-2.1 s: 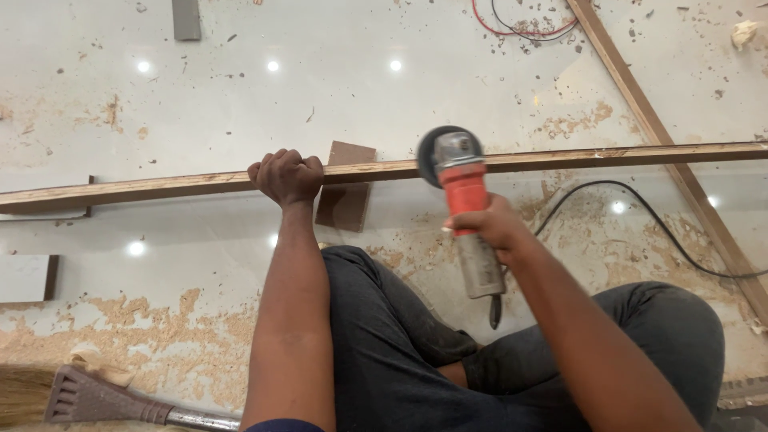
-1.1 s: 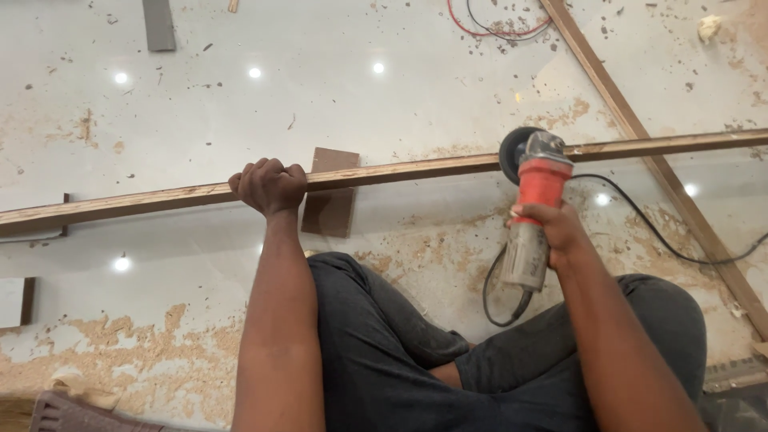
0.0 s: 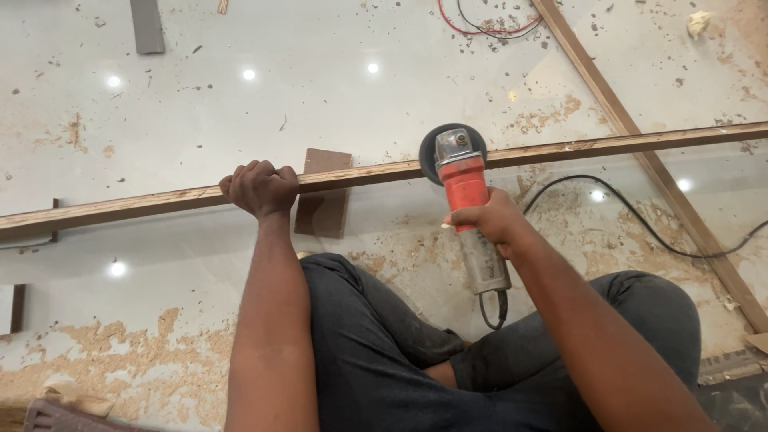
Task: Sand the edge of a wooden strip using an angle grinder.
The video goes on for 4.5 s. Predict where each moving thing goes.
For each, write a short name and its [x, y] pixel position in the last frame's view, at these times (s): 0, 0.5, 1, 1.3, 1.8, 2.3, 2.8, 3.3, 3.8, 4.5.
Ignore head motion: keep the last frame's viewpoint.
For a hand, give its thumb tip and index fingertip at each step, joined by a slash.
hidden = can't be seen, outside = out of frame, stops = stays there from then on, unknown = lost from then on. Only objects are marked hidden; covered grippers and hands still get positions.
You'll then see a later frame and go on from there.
red and grey angle grinder: [468, 200] [540, 194] [476, 217] [385, 211] [521, 191] [621, 197] [581, 192] [477, 210] [561, 198] [531, 208]
left hand: [274, 175]/[274, 185] [273, 175]/[274, 185] [273, 174]/[275, 184] [268, 174]/[270, 186] [276, 173]/[276, 182] [283, 166]/[280, 179] [381, 183]/[363, 176] [377, 181]/[363, 172] [373, 179]/[365, 174] [289, 191]/[274, 183]
right hand: [449, 221]/[459, 204] [519, 207]/[524, 200] [462, 246]/[466, 221] [380, 238]/[384, 215] [502, 208]/[505, 199] [600, 204]/[594, 201] [566, 205]/[561, 196] [469, 235]/[472, 212] [544, 211]/[542, 201] [522, 229]/[516, 212]

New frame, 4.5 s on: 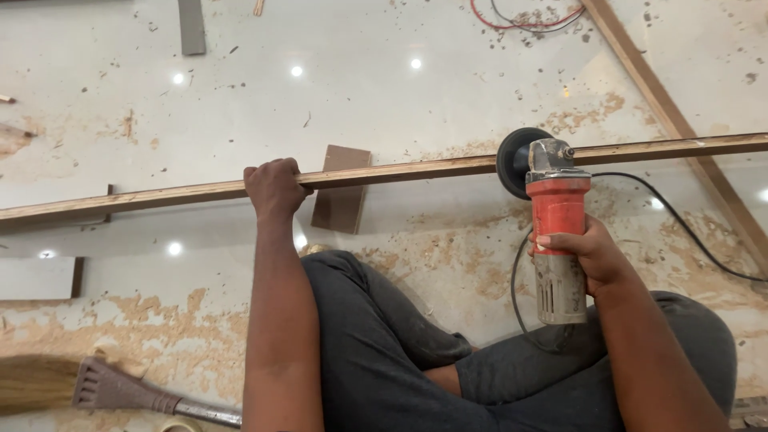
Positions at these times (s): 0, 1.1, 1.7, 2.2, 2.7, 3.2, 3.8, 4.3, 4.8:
red and grey angle grinder: [557, 217] [468, 211] [535, 205] [566, 207] [635, 202] [573, 199] [535, 202] [633, 198] [664, 198]
left hand: [313, 188]/[300, 180] [373, 186]/[355, 179] stops
right hand: [544, 239]/[541, 221] [452, 235]/[463, 213] [512, 226]/[526, 207] [540, 225]/[554, 212] [605, 212]/[616, 205] [550, 224]/[562, 205] [513, 220]/[523, 205] [606, 210]/[617, 201] [632, 210]/[639, 201]

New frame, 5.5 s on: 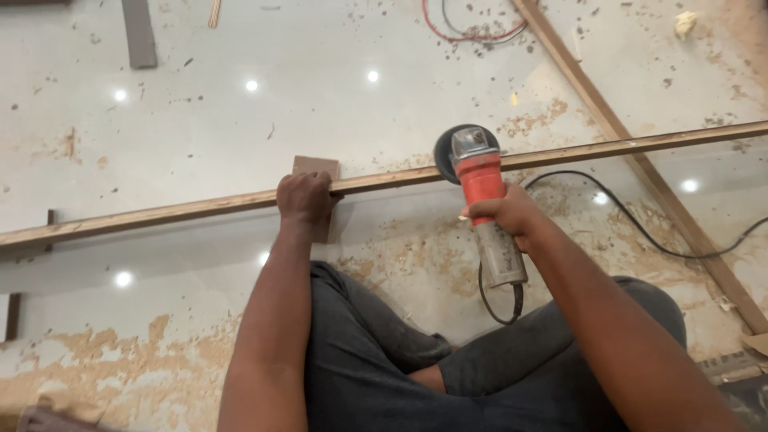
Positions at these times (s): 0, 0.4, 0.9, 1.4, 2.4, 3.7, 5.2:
red and grey angle grinder: [484, 196] [541, 207] [443, 208] [539, 199] [644, 188] [448, 217] [499, 207]
left hand: [342, 193]/[325, 189] [344, 196]/[325, 189] [343, 195]/[323, 190] [345, 194]/[324, 189] [348, 198]/[325, 194] [339, 197]/[322, 189] [300, 187]/[304, 186]
right hand: [466, 213]/[475, 200] [521, 224]/[527, 209] [433, 232]/[440, 211] [520, 217]/[526, 206] [619, 195]/[620, 194] [435, 237]/[440, 219] [491, 228]/[488, 213]

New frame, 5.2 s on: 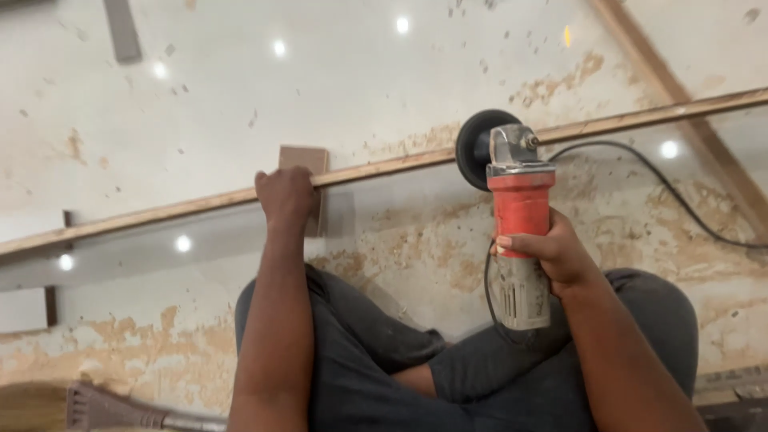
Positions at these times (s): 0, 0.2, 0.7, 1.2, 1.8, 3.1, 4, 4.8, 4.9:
red and grey angle grinder: [520, 214] [503, 224] [442, 240] [510, 223] [447, 227] [589, 204] [523, 267] [384, 230] [371, 222]
long plywood strip: [368, 170] [371, 177] [373, 178] [379, 175] [379, 180] [381, 183] [370, 185] [354, 181] [354, 179]
left hand: [307, 186]/[311, 185] [307, 189]/[308, 194] [315, 185]/[319, 192] [321, 183]/[328, 190] [322, 188]/[328, 192] [332, 196]/[346, 192] [318, 198]/[322, 190] [281, 194]/[284, 198] [281, 192]/[285, 197]
right hand: [507, 241]/[507, 219] [486, 256]/[492, 230] [429, 274]/[438, 241] [492, 252]/[500, 233] [437, 257]/[449, 229] [565, 229]/[572, 213] [514, 292]/[509, 268] [370, 256]/[384, 228] [356, 250]/[371, 222]

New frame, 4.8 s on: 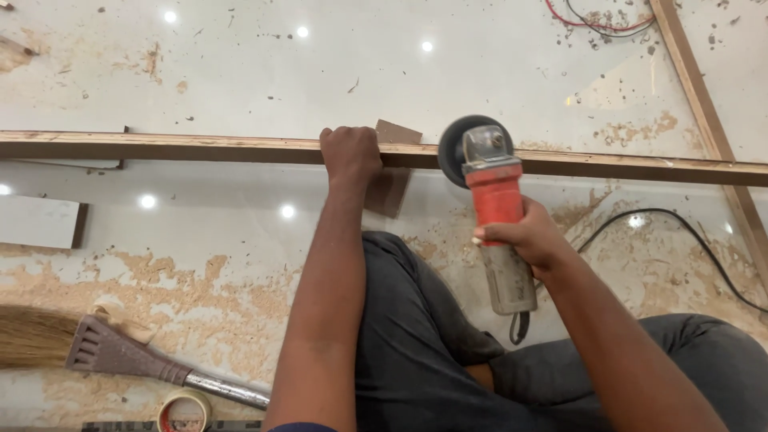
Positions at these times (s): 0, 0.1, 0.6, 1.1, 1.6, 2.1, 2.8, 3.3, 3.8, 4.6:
red and grey angle grinder: [497, 209] [484, 199] [483, 198] [557, 209] [593, 216] [638, 224] [673, 226] [713, 231] [741, 234] [517, 212]
left hand: [365, 150]/[368, 155] [364, 149]/[368, 155] [367, 150]/[370, 151] [376, 158]/[368, 156] [381, 168]/[369, 159] [381, 168]/[368, 159] [368, 171]/[354, 161] [366, 170]/[352, 163] [381, 179]/[356, 157] [363, 161]/[366, 149]
right hand: [482, 231]/[487, 208] [467, 222]/[475, 200] [467, 218]/[473, 198] [534, 222]/[543, 208] [571, 229]/[578, 218] [613, 232]/[620, 223] [647, 232]/[656, 224] [685, 235]/[687, 233] [711, 236]/[708, 234] [501, 233]/[504, 213]

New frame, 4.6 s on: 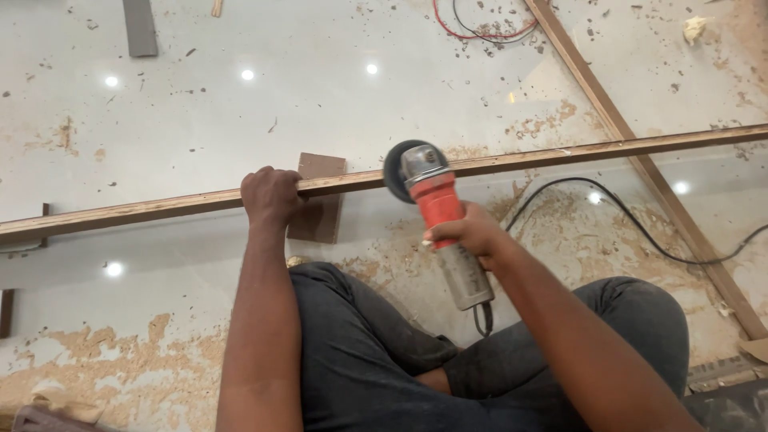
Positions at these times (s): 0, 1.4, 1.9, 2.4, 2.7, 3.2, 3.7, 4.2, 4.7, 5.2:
red and grey angle grinder: [442, 215] [543, 198] [551, 205] [549, 201] [583, 195] [623, 192] [661, 180] [705, 176] [519, 190] [499, 209]
right hand: [429, 238]/[432, 219] [524, 214]/[527, 204] [534, 219]/[534, 209] [531, 214]/[534, 205] [563, 207]/[568, 198] [601, 202]/[605, 198] [639, 187]/[644, 182] [683, 176]/[685, 178] [510, 218]/[508, 196] [486, 227]/[486, 210]

